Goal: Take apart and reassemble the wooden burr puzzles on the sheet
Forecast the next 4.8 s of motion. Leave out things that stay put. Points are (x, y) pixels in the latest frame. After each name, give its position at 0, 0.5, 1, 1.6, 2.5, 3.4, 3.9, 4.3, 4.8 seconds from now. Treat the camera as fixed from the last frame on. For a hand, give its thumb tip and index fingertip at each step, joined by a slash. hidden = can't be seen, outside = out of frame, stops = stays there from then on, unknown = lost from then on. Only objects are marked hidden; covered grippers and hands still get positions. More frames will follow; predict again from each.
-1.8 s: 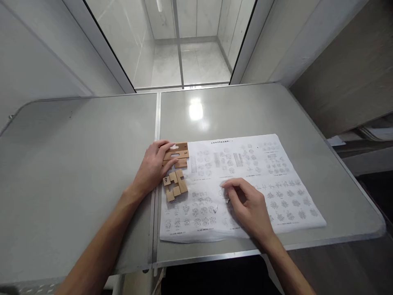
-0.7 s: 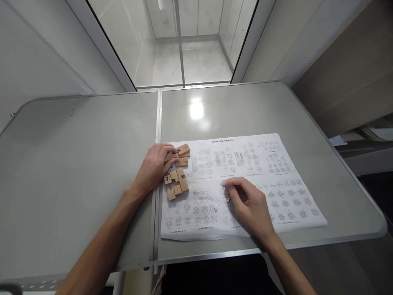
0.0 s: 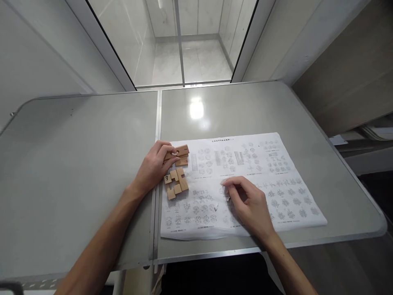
flat wooden slat with central slot: (179, 153) (182, 154) (180, 153) (180, 152) (177, 149) (179, 148) (189, 144) (226, 198) (217, 180)
notched wooden slat marked 3: (180, 162) (180, 162) (175, 162) (175, 160) (176, 153) (180, 152) (192, 147) (226, 201) (218, 183)
left hand: (176, 157)/(175, 155) (177, 158)/(179, 160) (175, 168)/(179, 158) (176, 164)/(178, 158) (173, 155)/(174, 143) (173, 154)/(177, 143) (189, 153)/(186, 136) (226, 201)/(229, 187) (217, 184)/(219, 174)
right hand: (230, 185)/(224, 187) (230, 185)/(224, 188) (230, 185)/(224, 188) (231, 185)/(225, 188) (231, 186)/(225, 189) (232, 189)/(225, 190) (233, 190)/(226, 192) (236, 189)/(231, 191) (236, 193)/(229, 195)

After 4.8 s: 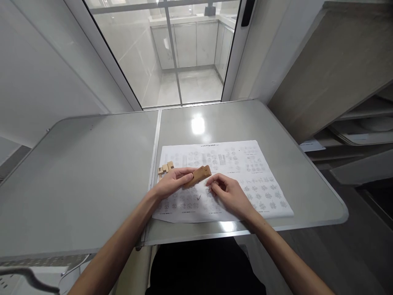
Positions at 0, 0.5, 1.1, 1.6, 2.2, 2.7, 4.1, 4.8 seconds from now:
flat wooden slat with central slot: (197, 175) (203, 161) (198, 160) (204, 153) (207, 152) (203, 152) (197, 146) (196, 145)
notched wooden slat marked 2: hidden hidden hidden hidden (206, 150) (207, 153) (217, 148) (207, 147)
notched wooden slat marked 3: (198, 177) (204, 162) (199, 160) (205, 154) (205, 159) (214, 170) stops
left hand: (195, 176)/(202, 171) (201, 161)/(205, 157) (195, 162)/(198, 159) (208, 155)/(207, 151) (202, 152)/(208, 155) (203, 154)/(207, 156) (194, 146)/(199, 151) (195, 149)/(198, 145)
right hand: (212, 185)/(208, 187) (218, 173)/(215, 178) (211, 149)/(211, 153) (213, 148)/(212, 149) (211, 150)/(208, 149) (211, 149)/(208, 147) (221, 139)/(218, 140) (214, 143)/(217, 149)

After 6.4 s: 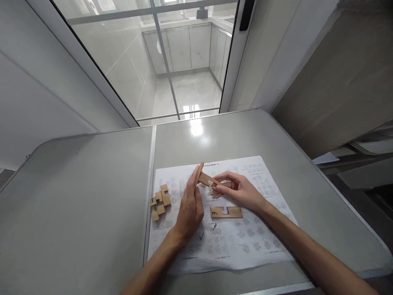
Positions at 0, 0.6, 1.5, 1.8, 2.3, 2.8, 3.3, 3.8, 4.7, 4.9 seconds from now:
flat wooden slat with central slot: (199, 174) (200, 174) (200, 174) (200, 174) (200, 175) (199, 173) (200, 173) (201, 173) (206, 177) (209, 178)

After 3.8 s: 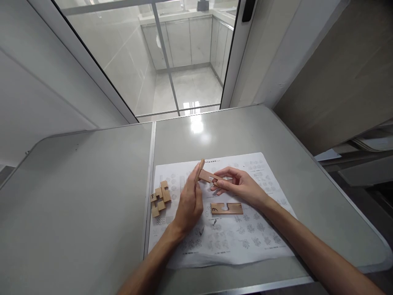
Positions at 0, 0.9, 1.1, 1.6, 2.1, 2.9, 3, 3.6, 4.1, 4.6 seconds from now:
flat wooden slat with central slot: (200, 170) (206, 174) (208, 174) (209, 175) (210, 175) (188, 177) (189, 177) (196, 180) stops
left hand: (199, 185)/(201, 164) (205, 187)/(205, 166) (207, 186)/(201, 164) (209, 185)/(202, 166) (209, 183)/(201, 166) (191, 172)/(194, 169) (192, 172)/(196, 171) (198, 175)/(203, 175) (195, 174)/(199, 175) (191, 173)/(200, 176)
right hand: (217, 182)/(214, 177) (217, 182)/(213, 178) (217, 182)/(213, 177) (218, 182)/(213, 176) (217, 183)/(212, 177) (217, 180)/(216, 178) (216, 181)/(215, 180) (216, 184)/(211, 181) (212, 207)/(220, 200) (212, 212)/(219, 203)

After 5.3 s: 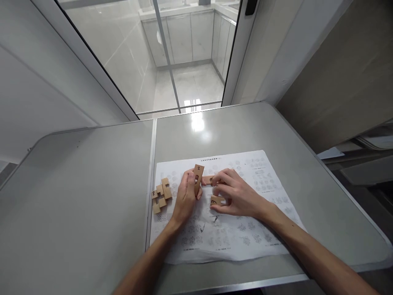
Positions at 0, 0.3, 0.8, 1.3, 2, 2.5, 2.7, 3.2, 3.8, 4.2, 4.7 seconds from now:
flat wooden slat with central slot: (197, 179) (197, 178) (199, 174) (208, 177) (209, 176) (209, 176) (209, 176) (214, 175) (216, 176) (209, 171) (203, 169)
notched wooden slat marked 3: (219, 201) (219, 195) (221, 177) (217, 182) (217, 182) (217, 182) (217, 183) (218, 183) (219, 184) (218, 184) (213, 181)
left hand: (193, 170)/(202, 176) (196, 170)/(202, 177) (202, 179)/(208, 177) (212, 187)/(214, 168) (209, 190)/(211, 168) (209, 192)/(211, 168) (209, 191)/(212, 168) (211, 192)/(217, 169) (211, 194)/(219, 171) (205, 186)/(210, 166) (201, 181)/(202, 164)
right hand: (212, 205)/(219, 199) (211, 201)/(217, 200) (218, 179)/(219, 186) (214, 183)/(224, 194) (213, 186)/(214, 190) (214, 187)/(215, 192) (214, 187)/(216, 192) (214, 188)/(221, 193) (214, 187)/(223, 194) (213, 190)/(208, 184) (213, 189)/(205, 183)

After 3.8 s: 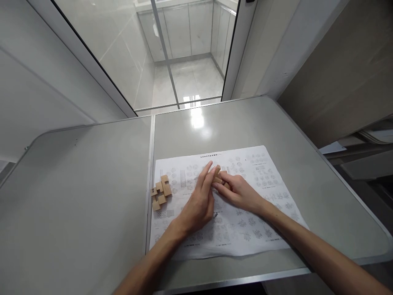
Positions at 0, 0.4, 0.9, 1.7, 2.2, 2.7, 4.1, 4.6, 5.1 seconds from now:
flat wooden slat with central slot: (216, 172) (208, 168) (202, 166) (215, 172) (215, 172) (214, 173) (218, 174) (208, 169) (196, 170)
notched wooden slat marked 2: (226, 172) (226, 172) (226, 172) (226, 172) (226, 172) (226, 172) (226, 172) (219, 181) (219, 180)
notched wooden slat marked 3: (219, 180) (218, 180) (213, 177) (209, 172) (209, 172) (209, 173) (211, 174) (205, 171) (195, 173)
left hand: (210, 190)/(218, 168) (204, 183)/(209, 163) (200, 178)/(201, 160) (210, 185)/(216, 169) (207, 184)/(214, 172) (206, 184)/(213, 172) (210, 187)/(220, 173) (204, 177)/(207, 169) (190, 172)/(200, 171)
right hand: (214, 184)/(222, 190) (212, 186)/(208, 181) (213, 185)/(204, 180) (211, 183)/(213, 189) (209, 185)/(214, 192) (208, 186)/(214, 194) (210, 186)/(220, 202) (224, 171)/(224, 180) (217, 188)/(218, 178)

